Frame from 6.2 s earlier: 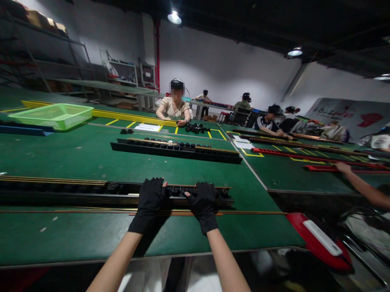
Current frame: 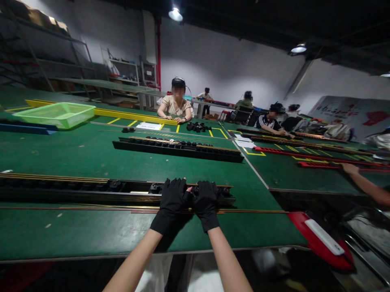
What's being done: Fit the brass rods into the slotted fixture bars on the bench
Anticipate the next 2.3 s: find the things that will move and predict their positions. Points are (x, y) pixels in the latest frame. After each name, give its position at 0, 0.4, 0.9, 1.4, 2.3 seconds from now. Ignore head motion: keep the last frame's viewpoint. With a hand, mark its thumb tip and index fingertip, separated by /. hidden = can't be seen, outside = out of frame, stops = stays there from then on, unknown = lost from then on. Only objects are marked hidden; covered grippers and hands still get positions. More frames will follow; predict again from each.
left hand: (187, 189)/(186, 180) (176, 191)/(178, 183) (170, 190)/(172, 183) (169, 189)/(170, 183) (151, 217)/(152, 204)

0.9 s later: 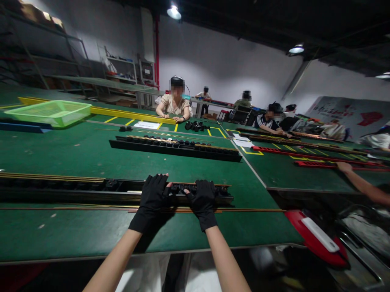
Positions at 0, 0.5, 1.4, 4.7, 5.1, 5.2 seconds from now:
short brass rod: hidden hidden (176, 210) (185, 183) stops
left hand: (168, 189)/(170, 182) (167, 188)/(168, 182) (148, 216)/(149, 204) (141, 192)/(142, 183) (145, 186)/(143, 176) (171, 173)/(172, 167)

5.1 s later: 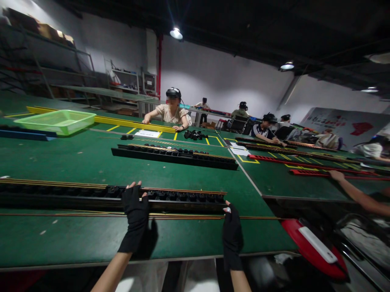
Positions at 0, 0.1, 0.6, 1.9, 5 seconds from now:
left hand: (146, 193)/(144, 183) (171, 180)/(172, 174) (191, 189)/(188, 185) (193, 189)/(190, 185) (194, 183)/(189, 187)
right hand: (228, 209)/(225, 202) (209, 204)/(208, 195) (190, 196)/(194, 184) (184, 196)/(192, 185) (211, 194)/(212, 187)

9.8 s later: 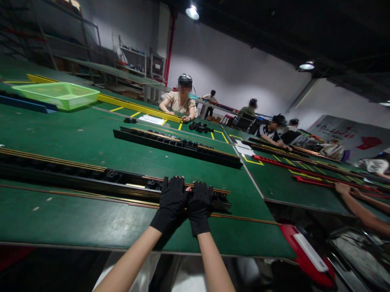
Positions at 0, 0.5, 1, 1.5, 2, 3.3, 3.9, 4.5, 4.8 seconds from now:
left hand: (188, 188)/(184, 179) (180, 185)/(178, 175) (178, 186)/(176, 178) (170, 187)/(172, 180) (165, 183)/(166, 173) (163, 185)/(164, 178) (164, 184)/(163, 177) (165, 187)/(168, 182) (169, 185)/(169, 175)

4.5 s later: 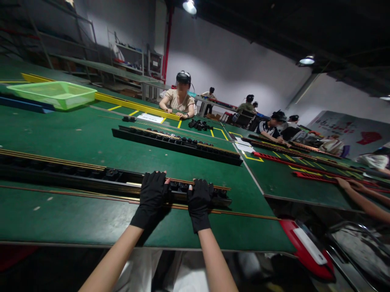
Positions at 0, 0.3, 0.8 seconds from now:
left hand: (164, 186)/(167, 180) (168, 183)/(168, 173) (173, 184)/(173, 176)

